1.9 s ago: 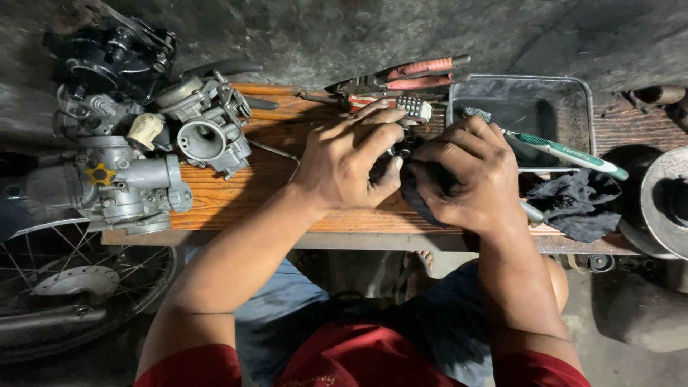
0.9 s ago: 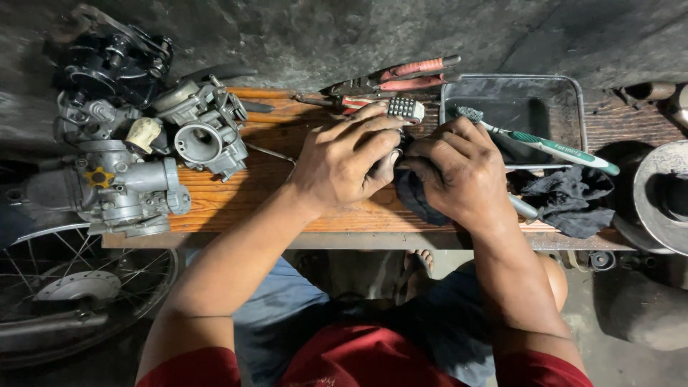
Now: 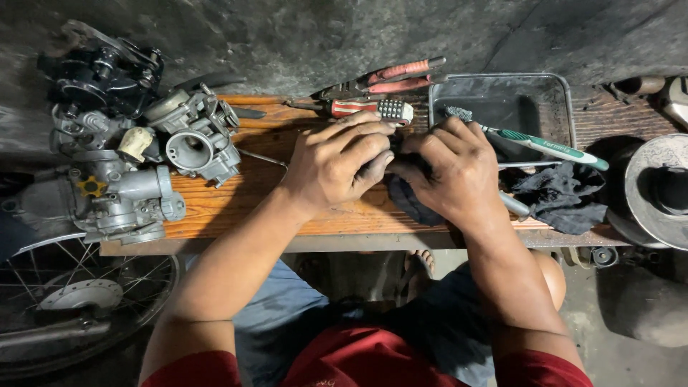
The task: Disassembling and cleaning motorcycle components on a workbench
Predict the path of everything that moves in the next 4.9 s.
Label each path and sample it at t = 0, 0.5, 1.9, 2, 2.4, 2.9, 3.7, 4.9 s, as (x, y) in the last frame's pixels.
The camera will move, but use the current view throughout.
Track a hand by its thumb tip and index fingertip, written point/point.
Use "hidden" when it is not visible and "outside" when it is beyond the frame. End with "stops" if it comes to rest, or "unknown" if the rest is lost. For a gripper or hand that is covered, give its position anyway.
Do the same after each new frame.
red-handled pliers: (363, 85) (363, 85) (363, 85) (363, 85) (363, 85) (363, 85) (363, 85) (384, 82)
small black carburetor: (383, 159) (381, 161) (385, 169) (385, 168) (380, 165) (380, 164) (380, 161) (365, 158)
left hand: (388, 152)/(389, 144) (385, 172)/(391, 146) (384, 168)/(397, 146) (389, 166)/(396, 147) (379, 168)/(387, 144) (374, 177)/(394, 141) (386, 170)/(390, 139) (374, 155)/(369, 136)
right hand: (395, 158)/(406, 149) (394, 161)/(415, 144) (404, 169)/(415, 157) (402, 170)/(415, 158) (402, 166)/(409, 153) (401, 166)/(404, 158) (421, 143)/(426, 136) (456, 71)/(459, 64)

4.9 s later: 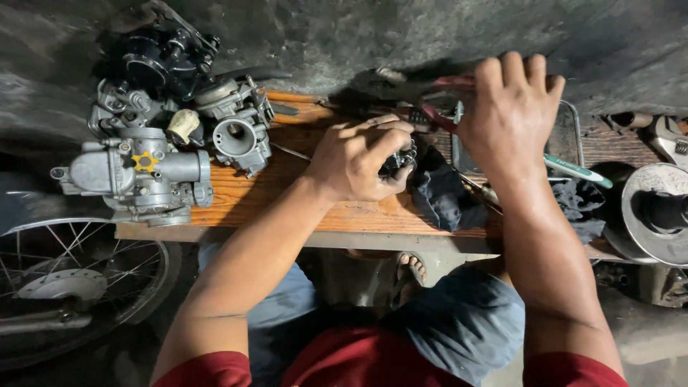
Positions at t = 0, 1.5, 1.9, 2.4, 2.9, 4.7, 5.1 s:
red-handled pliers: (421, 91) (475, 157) (477, 173) (478, 182) (477, 184) (539, 167) (508, 156)
small black carburetor: (398, 160) (401, 167) (403, 169) (408, 163) (407, 166) (402, 177) (407, 167)
left hand: (404, 158)/(406, 139) (408, 161)/(411, 149) (410, 166)/(411, 156) (414, 166)/(412, 164) (416, 170)/(414, 166) (412, 166)/(415, 156) (413, 163)/(415, 155)
right hand: (484, 90)/(489, 84) (497, 191)/(484, 153) (520, 194)/(491, 176) (536, 206)/(496, 187) (516, 208)/(499, 190) (594, 187)/(599, 206) (557, 168)/(549, 173)

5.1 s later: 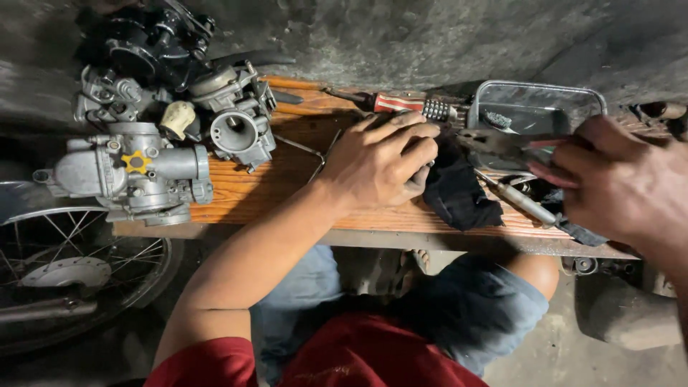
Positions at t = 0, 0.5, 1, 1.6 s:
red-handled pliers: (525, 151) (490, 144) (478, 139) (484, 131)
left hand: (422, 158)/(425, 150) (429, 158)/(426, 125) (410, 117)/(412, 111) (396, 110)/(399, 101)
right hand: (576, 163)/(568, 168) (528, 165)/(532, 158) (507, 160)/(506, 146) (529, 157)/(510, 140)

